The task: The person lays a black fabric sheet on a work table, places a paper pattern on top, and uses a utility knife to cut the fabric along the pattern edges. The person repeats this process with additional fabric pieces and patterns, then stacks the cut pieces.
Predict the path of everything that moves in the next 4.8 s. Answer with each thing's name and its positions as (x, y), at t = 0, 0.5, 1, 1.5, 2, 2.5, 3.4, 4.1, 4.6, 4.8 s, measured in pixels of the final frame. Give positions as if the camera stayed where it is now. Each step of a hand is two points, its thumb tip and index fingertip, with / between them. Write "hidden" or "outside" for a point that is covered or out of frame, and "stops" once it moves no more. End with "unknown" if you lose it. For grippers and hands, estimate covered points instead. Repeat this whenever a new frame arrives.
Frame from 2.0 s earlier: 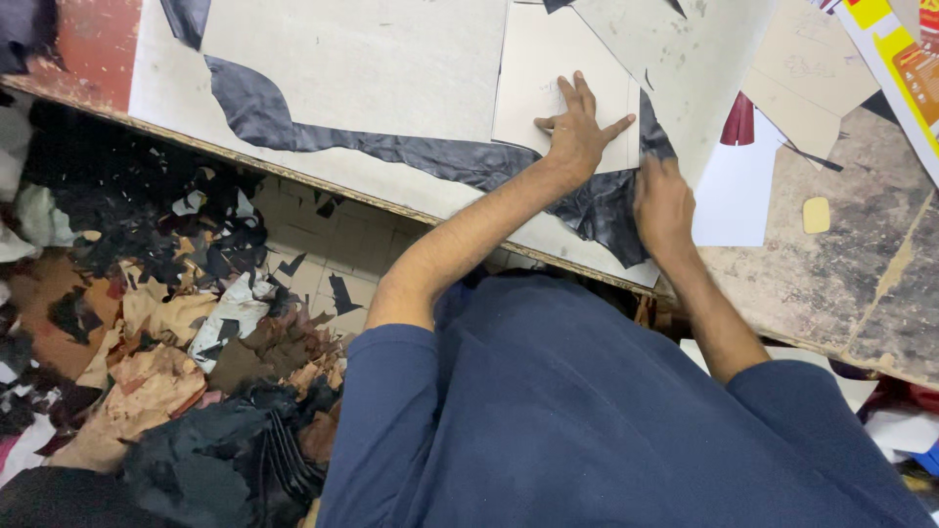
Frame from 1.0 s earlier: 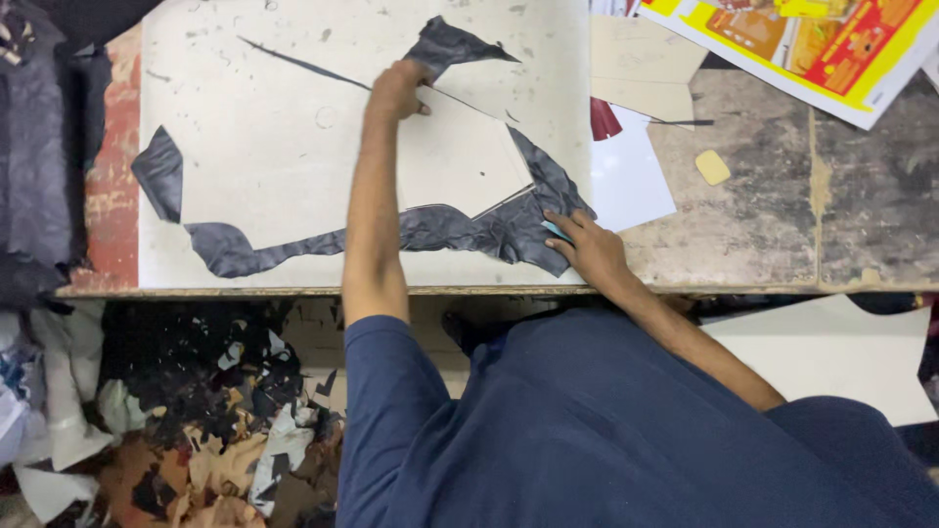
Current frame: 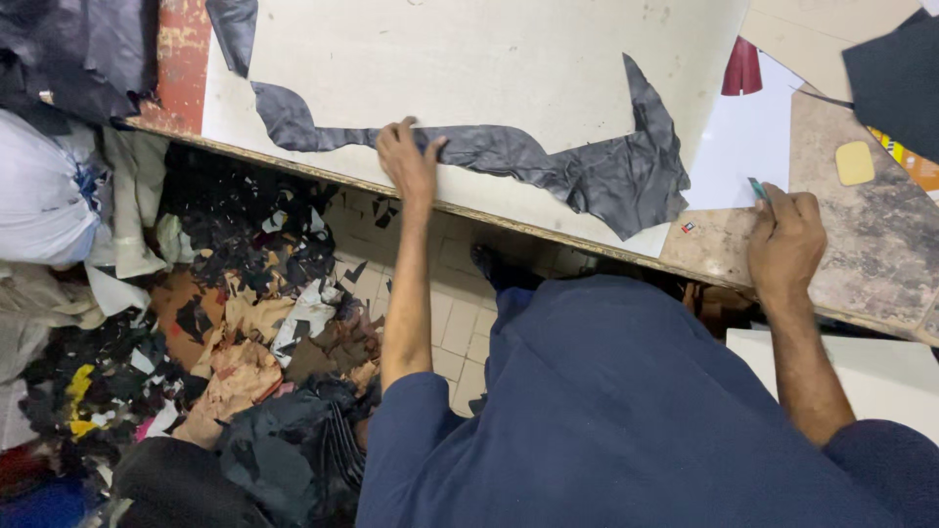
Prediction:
teal utility knife: (760, 192) (701, 162) (553, 152) (554, 112) (593, 77) (524, 33) (351, 150) (500, 163) (644, 160) (670, 165)
long black leather strip: (399, 141) (387, 136) (377, 133) (377, 133) (339, 116) (314, 98) (323, 288) hidden hidden hidden
pointed black leather offcut: (628, 173) (628, 173) (628, 173) (628, 173) (628, 173) (628, 173) (628, 173) (628, 173) (604, 175) (624, 173)
small diamond-shaped black leather scrap: (232, 29) (232, 29) (232, 29) (232, 29) (232, 29) (260, 99) hidden hidden hidden hidden
left hand: (451, 139)/(421, 116) (427, 137)/(414, 134) (407, 124)/(385, 120) (407, 127)/(391, 119) (340, 108)/(328, 108) (335, 113)/(332, 87) (306, 308)/(314, 291) (424, 134)/(419, 104) (544, 187)/(554, 159) (553, 202)/(566, 188)
right hand: (764, 207)/(764, 190) (711, 177)/(709, 156) (575, 164)/(562, 157) (555, 171)/(536, 168) (631, 99)/(621, 89) (540, 40)/(549, 15) (377, 170)/(373, 158) (532, 192)/(521, 158) (623, 171)/(672, 140) (670, 175)/(691, 148)

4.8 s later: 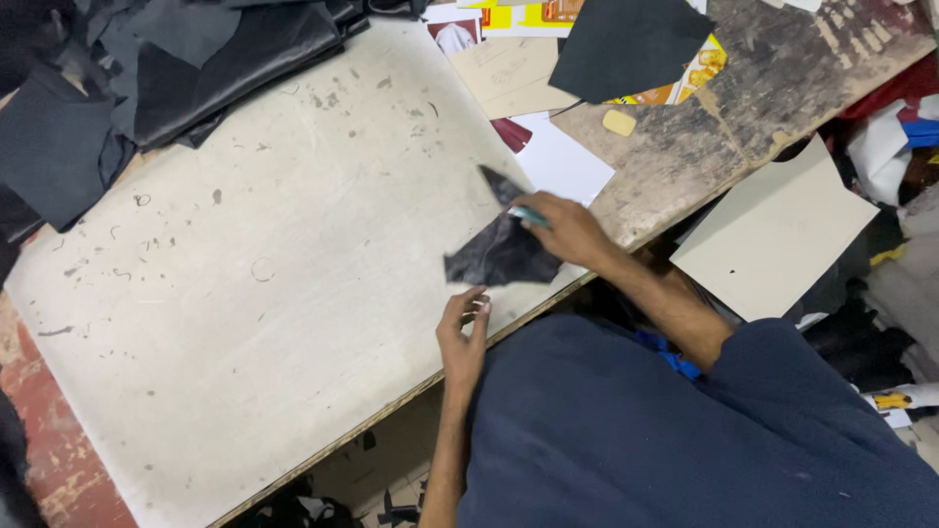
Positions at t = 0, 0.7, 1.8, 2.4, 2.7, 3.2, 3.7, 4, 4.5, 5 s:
teal utility knife: (530, 217) (623, 177) (607, 171) hidden hidden hidden hidden hidden hidden hidden
pointed black leather offcut: (506, 245) (781, 7) hidden hidden hidden hidden hidden hidden hidden hidden
printed sheet of jacket photos: hidden hidden outside outside outside outside outside outside outside (2, 491)
left hand: (486, 306)/(484, 289) (527, 228)/(526, 213) (348, 366)/(310, 373) (304, 408)/(291, 402) (257, 452)/(249, 447) (204, 451)/(176, 455) (195, 400)/(151, 412) (193, 403)/(163, 405) (178, 404)/(140, 406) (100, 486)/(66, 497)
right hand: (533, 220)/(526, 196) (621, 183)/(622, 164) (499, 247)/(484, 230) (355, 345)/(337, 341) (344, 344)/(326, 337) (351, 341)/(332, 332) (354, 342)/(335, 333) (358, 338)/(340, 330) (356, 340)/(339, 330) (260, 457)/(226, 458)

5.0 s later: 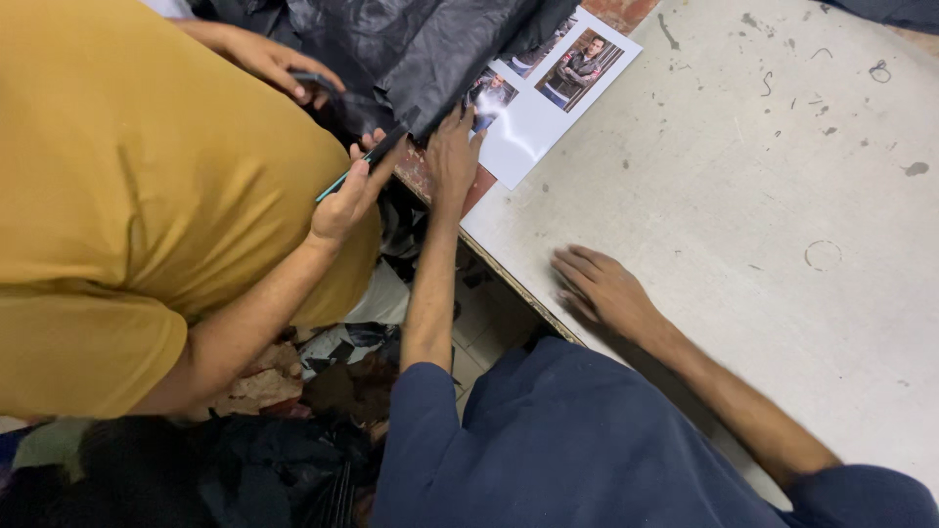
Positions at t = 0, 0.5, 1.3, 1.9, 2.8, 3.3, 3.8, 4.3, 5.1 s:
printed sheet of jacket photos: (543, 92) (542, 87) (534, 69) (531, 90) outside stops
large black leather sheet: (418, 56) (418, 56) (418, 56) (418, 56) (418, 56) (418, 56) (418, 56) (547, 84) (782, 294)
left hand: (488, 130)/(471, 101) (551, 162)/(526, 105) (479, 114)/(466, 102) (496, 211)/(472, 192) (568, 261)/(562, 223) (566, 259)/(558, 223) (454, 42)/(418, 4) (516, 127)/(514, 132) (606, 197)/(634, 172)
right hand: (564, 294)/(557, 260) (496, 242)/(495, 203) (479, 237)/(482, 186) (595, 296)/(582, 274) (589, 422)/(586, 426) outside (455, 402)/(391, 363) (557, 157)/(553, 162) outside

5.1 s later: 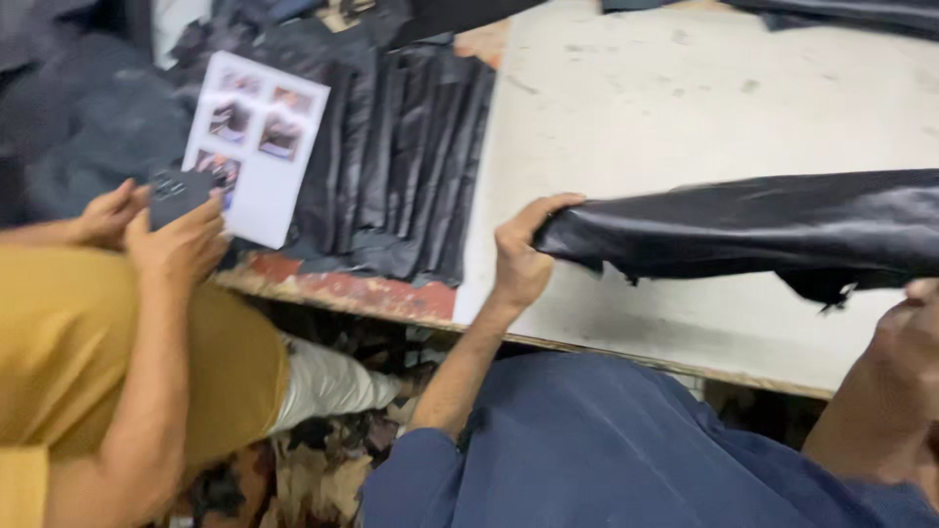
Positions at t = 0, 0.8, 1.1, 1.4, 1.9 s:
large black leather sheet: (748, 232) (846, 292) (832, 283) (787, 282) (913, 307)
left hand: (569, 236)/(581, 207) (571, 292)/(557, 275) (679, 313)/(693, 285) (595, 196)/(589, 175) (838, 413)/(864, 367)
right hand: outside/(923, 247) (924, 374)/(931, 354) (880, 360)/outside (903, 378)/(910, 378) outside

